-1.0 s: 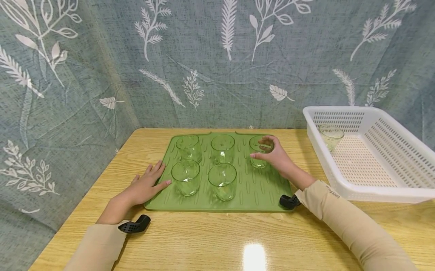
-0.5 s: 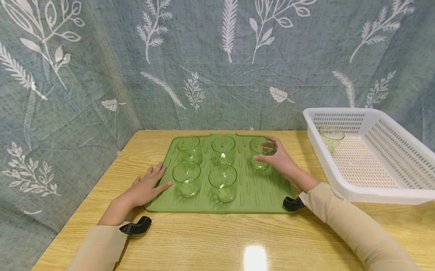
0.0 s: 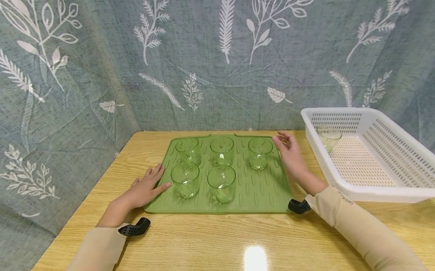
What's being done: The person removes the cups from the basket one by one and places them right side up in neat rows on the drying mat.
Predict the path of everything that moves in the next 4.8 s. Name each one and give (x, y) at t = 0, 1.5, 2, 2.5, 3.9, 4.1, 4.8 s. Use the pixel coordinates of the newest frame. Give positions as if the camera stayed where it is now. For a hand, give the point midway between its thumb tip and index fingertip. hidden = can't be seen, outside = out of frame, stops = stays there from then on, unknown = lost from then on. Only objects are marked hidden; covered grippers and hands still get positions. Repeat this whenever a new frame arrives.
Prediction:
clear green glass cup: (328, 139) (328, 139) (328, 139) (328, 139) (328, 140) (329, 137) (339, 124)
right hand: (265, 135) (327, 94) (326, 99) (320, 118) (317, 137) (319, 133) (329, 117)

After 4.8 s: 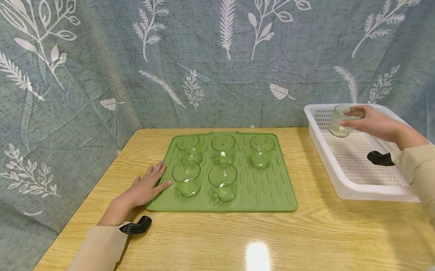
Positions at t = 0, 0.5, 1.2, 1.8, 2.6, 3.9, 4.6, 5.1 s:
clear green glass cup: (343, 121) (350, 117) (351, 112) (337, 115) (311, 133) (271, 180) (267, 181) (267, 180)
right hand: (333, 114) (337, 108) (330, 104) (317, 109) (293, 127) (255, 175) (252, 177) (252, 178)

